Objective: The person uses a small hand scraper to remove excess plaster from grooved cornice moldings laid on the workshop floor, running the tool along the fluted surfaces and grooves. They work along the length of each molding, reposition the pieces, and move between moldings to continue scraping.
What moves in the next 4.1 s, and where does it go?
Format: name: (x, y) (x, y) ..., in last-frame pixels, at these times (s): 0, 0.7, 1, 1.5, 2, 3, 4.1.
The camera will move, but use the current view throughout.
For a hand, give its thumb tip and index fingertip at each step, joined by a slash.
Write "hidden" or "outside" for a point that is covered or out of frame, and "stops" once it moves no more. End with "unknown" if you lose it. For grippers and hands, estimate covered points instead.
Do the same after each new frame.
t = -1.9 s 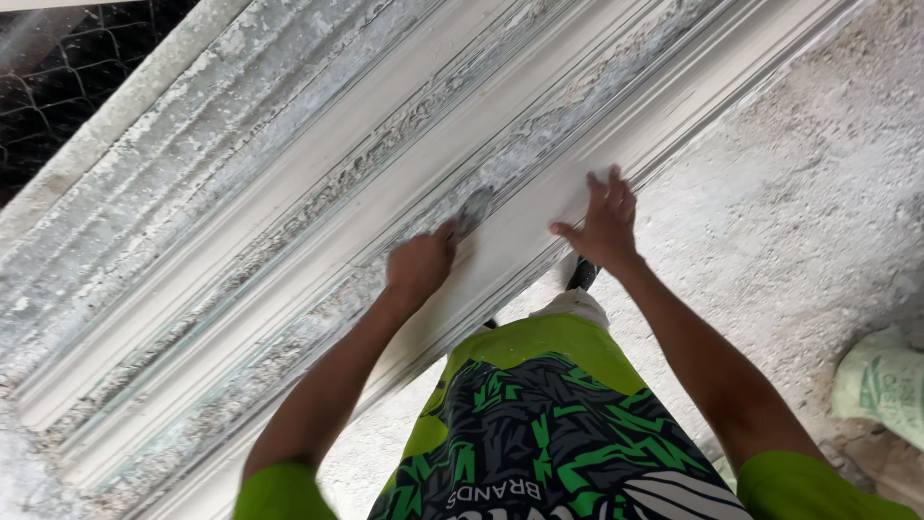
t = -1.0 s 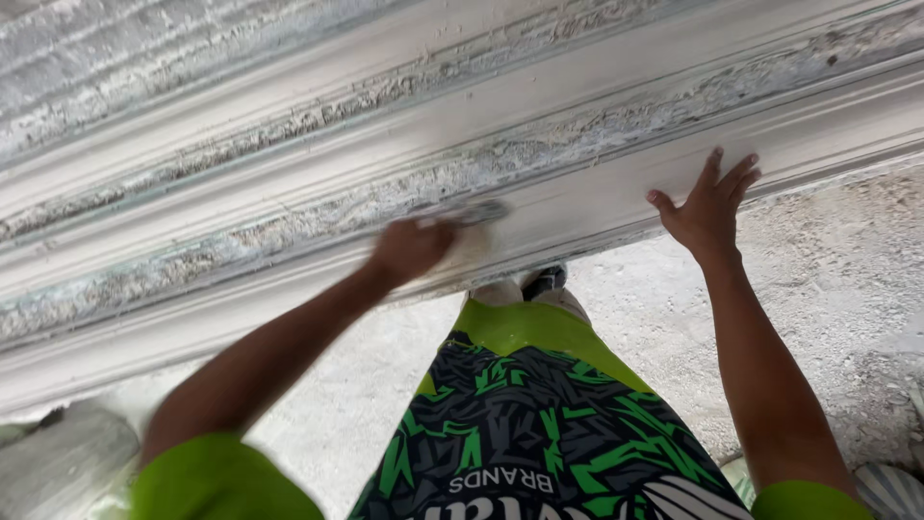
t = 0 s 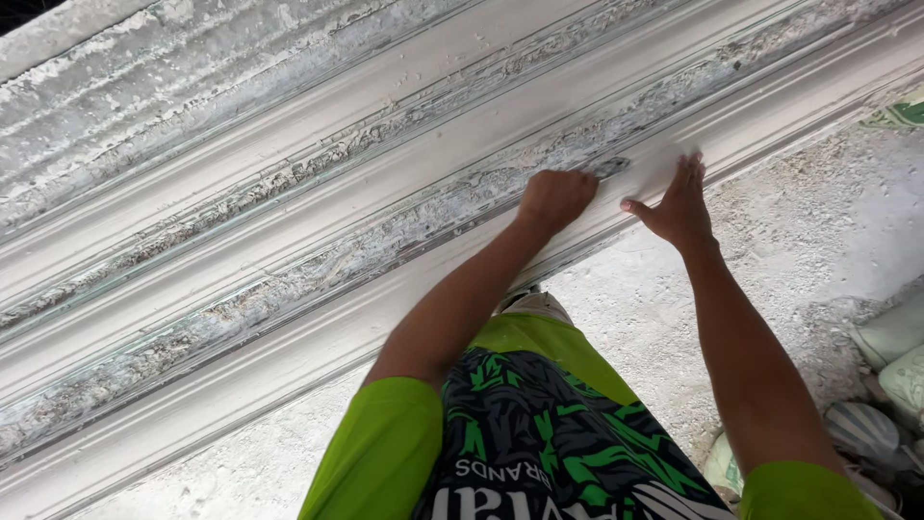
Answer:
small metal hand scraper: (603, 170) (589, 158) (527, 184) (671, 109) (523, 209) (697, 130) (678, 110)
left hand: (586, 186)/(583, 182) (570, 176)/(559, 182) (516, 200)/(500, 204) (656, 125)/(639, 130) (494, 240)/(511, 216) (667, 158)/(671, 141) (667, 129)/(641, 134)
right hand: (618, 204)/(690, 146) (616, 205)/(684, 152) (619, 209)/(672, 165) (644, 215)/(651, 184) (701, 160)/(757, 105) (717, 160)/(774, 103) (719, 153)/(772, 102)

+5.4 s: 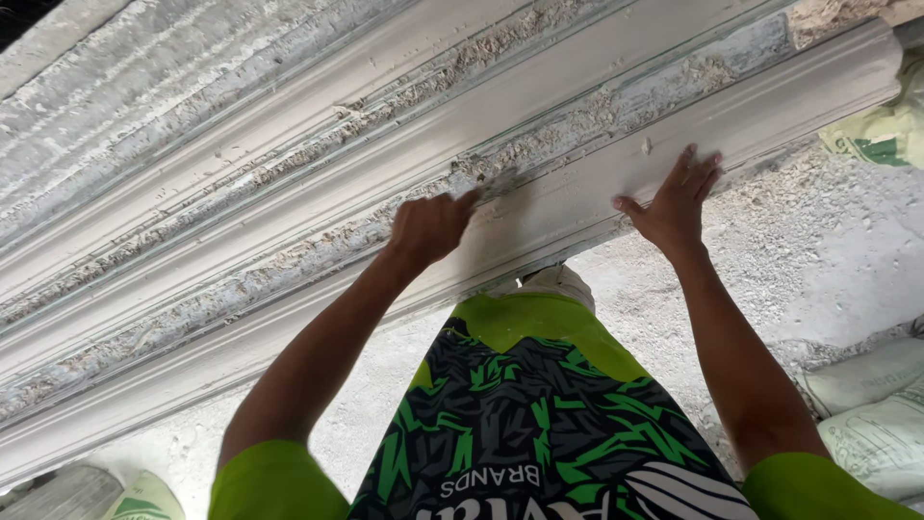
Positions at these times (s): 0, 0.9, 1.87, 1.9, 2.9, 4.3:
small metal hand scraper: (491, 188) (532, 175) (535, 168) (519, 177) (570, 152) (568, 157)
left hand: (467, 216)/(470, 194) (512, 189)/(522, 170) (506, 191)/(523, 172) (495, 196)/(510, 177) (551, 161)/(560, 149) (538, 173)/(557, 149)
right hand: (614, 203)/(698, 150) (625, 195)/(712, 138) (623, 200)/(713, 143) (623, 201)/(712, 143) (619, 195)/(712, 137) (612, 205)/(700, 152)

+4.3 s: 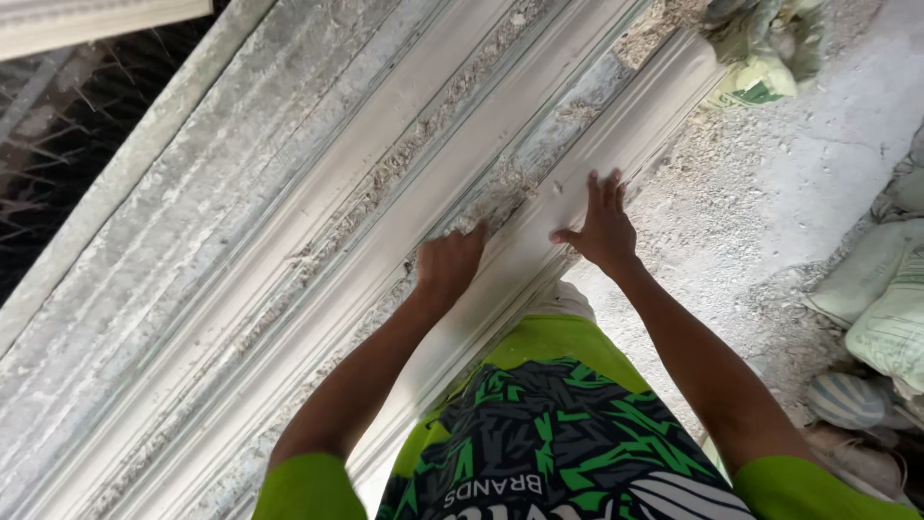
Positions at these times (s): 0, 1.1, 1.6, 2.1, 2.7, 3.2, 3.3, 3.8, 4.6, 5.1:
small metal hand scraper: (494, 220) (505, 208) (501, 228) (527, 184) (631, 77) (640, 58) (637, 63) (583, 136) (390, 453) outside
left hand: (475, 242)/(482, 217) (488, 240)/(485, 213) (480, 251)/(489, 229) (500, 215)/(506, 195) (613, 96)/(611, 94) (611, 83)/(607, 84) (618, 85)/(614, 81) (588, 148)/(576, 120) (425, 462)/(394, 466) outside
right hand: (550, 240)/(599, 170) (603, 182)/(658, 121) (601, 178)/(657, 115) (602, 173)/(655, 112) (621, 152)/(682, 88) (619, 164)/(675, 105) (620, 164)/(676, 106) (621, 153)/(679, 92) (431, 359)/(441, 343) outside

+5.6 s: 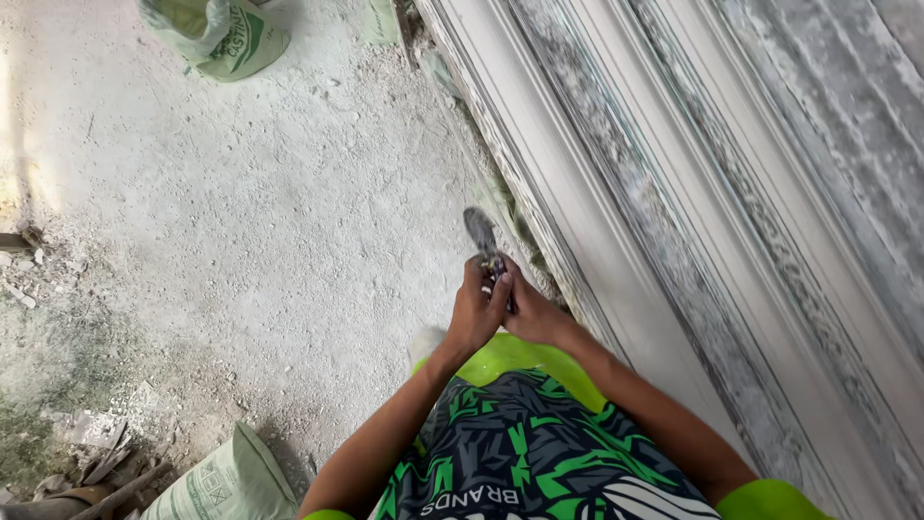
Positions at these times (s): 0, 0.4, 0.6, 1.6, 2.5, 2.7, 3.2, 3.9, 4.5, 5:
small metal hand scraper: (487, 248) (445, 106) (454, 76) (432, 50) (417, 5) outside (423, 65) (438, 69) (485, 149) (543, 240)
left hand: (504, 272)/(493, 258) (453, 129)/(441, 102) (458, 116)/(449, 86) (430, 84)/(426, 60) (415, 32)/(414, 7) (418, 9)/outside (395, 68)/(414, 59) (409, 60)/(425, 70) (461, 140)/(470, 152) (513, 237)/(529, 246)
right hand: (490, 302)/(494, 252) (491, 151)/(501, 113) (487, 110)/(517, 69) (488, 122)/(514, 90) (490, 122)/(513, 89) (492, 124)/(517, 92) (505, 146)/(533, 131) (488, 220)/(486, 235) (484, 241)/(488, 246) (491, 272)/(496, 272)

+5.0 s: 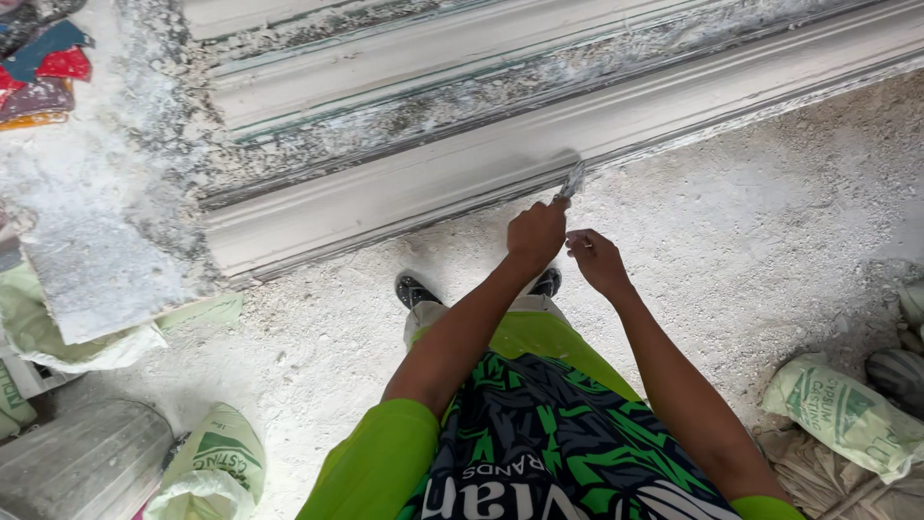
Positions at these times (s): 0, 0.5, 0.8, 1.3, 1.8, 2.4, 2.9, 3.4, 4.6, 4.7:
small metal hand scraper: (569, 185) (505, 205) (596, 177) (675, 162) (557, 203) (617, 244) (577, 270) (570, 245) (578, 202) (575, 203)
left hand: (562, 215)/(568, 199) (494, 234)/(496, 222) (586, 208)/(583, 196) (663, 193)/(671, 182) (570, 237)/(543, 214) (643, 259)/(613, 257) (604, 283)/(576, 280) (587, 244)/(570, 243) (579, 213)/(578, 205) (580, 211)/(574, 205)
right hand: (571, 239)/(566, 233) (668, 209)/(660, 201) (674, 174)/(681, 151) (683, 194)/(684, 180) (603, 196)/(595, 199) (627, 189)/(612, 191) (628, 134)/(610, 80) stops

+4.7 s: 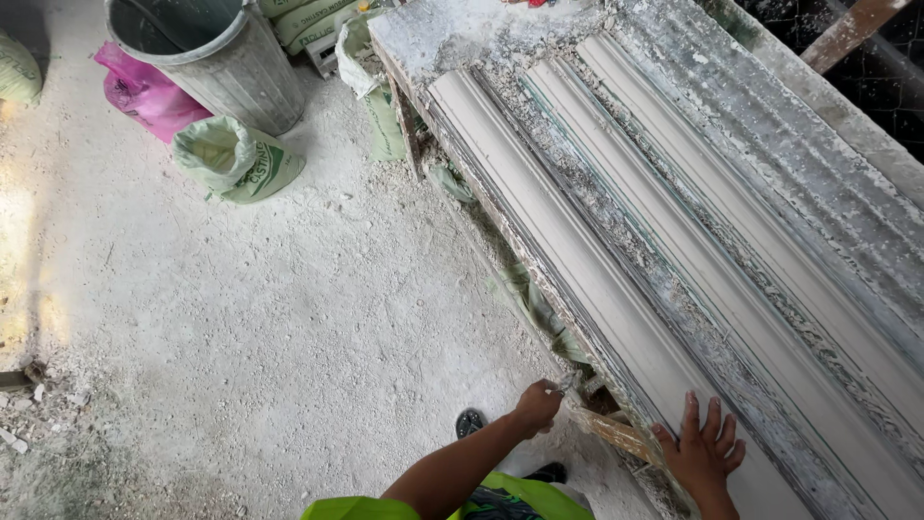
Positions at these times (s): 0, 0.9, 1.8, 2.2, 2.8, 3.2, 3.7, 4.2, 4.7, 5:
small metal hand scraper: (566, 384) (577, 426) (591, 379) (636, 444) (650, 466) (680, 503) (689, 509) outside outside outside
left hand: (560, 389)/(563, 387) (567, 463)/(560, 441) (567, 373)/(572, 374) (605, 441)/(610, 438) (618, 463)/(623, 462) (650, 495)/(660, 496) (656, 503)/(664, 503) outside outside outside
right hand: (644, 415)/(685, 380) (652, 411)/(685, 373) outside outside outside outside outside outside outside outside

